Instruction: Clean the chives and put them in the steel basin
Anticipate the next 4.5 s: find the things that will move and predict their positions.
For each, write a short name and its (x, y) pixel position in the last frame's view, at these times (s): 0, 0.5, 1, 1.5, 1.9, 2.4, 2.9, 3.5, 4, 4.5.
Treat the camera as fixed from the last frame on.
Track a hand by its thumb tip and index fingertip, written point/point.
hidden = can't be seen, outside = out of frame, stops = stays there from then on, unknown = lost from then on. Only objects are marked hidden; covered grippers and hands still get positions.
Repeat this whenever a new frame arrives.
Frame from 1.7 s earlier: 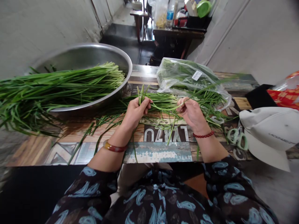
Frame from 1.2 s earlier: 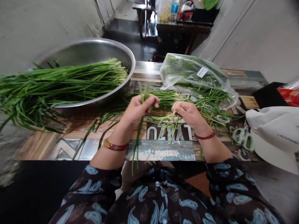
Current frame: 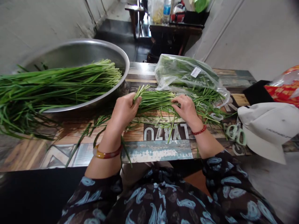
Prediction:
small bunch of chives: (130, 109) (142, 112) (140, 111) (141, 110) (143, 112) (143, 112) (144, 113) stops
left hand: (143, 99)/(138, 107) (157, 104)/(156, 108) (156, 102)/(154, 107) (155, 102)/(154, 106) (159, 109)/(159, 110) (160, 110)/(157, 115) (162, 111)/(158, 116) (161, 110)/(156, 116) (162, 110)/(157, 116) (163, 112)/(157, 117)
right hand: (173, 105)/(171, 104) (172, 105)/(170, 104) (171, 104)/(170, 105) (170, 104)/(169, 105) (168, 105)/(169, 111) (182, 96)/(178, 104) (167, 105)/(166, 107) (184, 93)/(181, 100) (173, 104)/(170, 104) (175, 103)/(173, 104)

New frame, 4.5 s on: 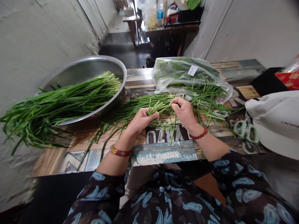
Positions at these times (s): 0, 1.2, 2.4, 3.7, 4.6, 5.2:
small bunch of chives: (145, 117) (143, 117) (145, 120) (140, 119) (137, 112) (140, 112)
left hand: (161, 115)/(157, 120) (159, 114)/(155, 119) (156, 116)/(154, 120) (156, 114)/(156, 120) (145, 103)/(146, 108) (148, 107)/(151, 108)
right hand: (174, 104)/(172, 105) (183, 99)/(183, 105) (174, 103)/(171, 107) (174, 110)/(172, 102) (169, 110)/(166, 106) (181, 105)/(178, 105)

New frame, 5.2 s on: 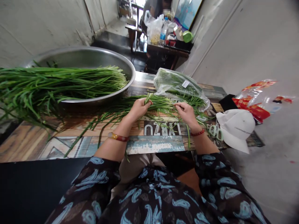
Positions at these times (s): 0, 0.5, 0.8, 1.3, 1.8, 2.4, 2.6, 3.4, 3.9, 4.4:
small bunch of chives: (143, 106) (145, 106) (146, 105) (147, 104) (145, 105) (145, 104) (144, 103) (145, 106) (144, 104) (148, 108)
left hand: (151, 103)/(152, 105) (154, 104)/(155, 106) (157, 102)/(156, 105) (155, 103)/(156, 105) (155, 103)/(155, 105) (154, 102)/(155, 104) (153, 102)/(154, 104) (156, 102)/(155, 107) (154, 100)/(154, 102) (160, 109)/(157, 112)
right hand: (176, 106)/(173, 106) (177, 91)/(174, 91) (196, 93)/(192, 92) (191, 127)/(190, 128) (162, 140)/(155, 129) (192, 146)/(188, 147) (182, 138)/(178, 136) (170, 99)/(167, 99) (172, 100)/(171, 104) (169, 101)/(167, 106)

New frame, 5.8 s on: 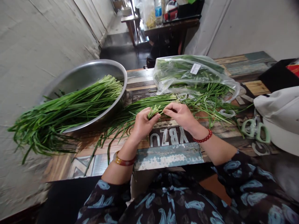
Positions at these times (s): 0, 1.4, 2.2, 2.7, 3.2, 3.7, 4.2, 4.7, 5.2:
small bunch of chives: (148, 118) (148, 118) (148, 117) (144, 115) (141, 114) (145, 117) (148, 118) (143, 115) (138, 113)
right hand: (162, 111)/(164, 113) (176, 95)/(175, 102) (195, 84)/(189, 94) (176, 100)/(176, 101) (171, 106)/(171, 109) (175, 99)/(174, 105) (165, 110)/(165, 113) (190, 88)/(185, 97) (177, 102)/(177, 102)

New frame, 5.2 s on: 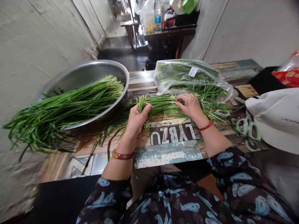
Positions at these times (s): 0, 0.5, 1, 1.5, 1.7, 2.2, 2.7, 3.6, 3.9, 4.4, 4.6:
small bunch of chives: (140, 111) (143, 114) (147, 116) (147, 115) (148, 115) (149, 117) (134, 110) (139, 111) (147, 117) (148, 116) (144, 114)
left hand: (152, 105)/(150, 108) (155, 108)/(156, 106) (158, 113)/(155, 118) (157, 113)/(154, 119) (157, 113)/(154, 118) (158, 114)/(155, 120) (142, 102)/(143, 107) (148, 104)/(151, 106) (161, 114)/(159, 117) (159, 113)/(157, 116) (156, 110)/(155, 113)
right hand: (176, 102)/(176, 102) (171, 104)/(172, 107) (170, 104)/(168, 106) (177, 95)/(175, 101) (169, 105)/(169, 106) (170, 102)/(169, 107) (178, 98)/(175, 99) (172, 103)/(172, 108) (167, 107)/(168, 112) (168, 106)/(170, 113) (163, 126)/(168, 124)

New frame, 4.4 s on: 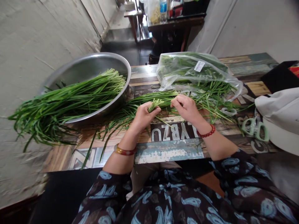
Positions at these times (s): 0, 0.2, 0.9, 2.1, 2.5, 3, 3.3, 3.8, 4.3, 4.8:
left hand: (161, 109)/(158, 112) (157, 106)/(156, 109) (163, 112)/(156, 119) (161, 109)/(155, 115) (157, 105)/(156, 110) (155, 104)/(154, 107) (156, 104)/(154, 108) (156, 104)/(154, 109) (157, 104)/(156, 108) (161, 110)/(155, 116)
right hand: (171, 102)/(172, 110) (165, 123)/(169, 121) (173, 98)/(173, 104) (179, 95)/(176, 105) (181, 95)/(179, 95) (182, 94)/(180, 95) (182, 96)/(180, 96) (177, 98)/(177, 100) (173, 101)/(176, 107) (176, 97)/(176, 104)

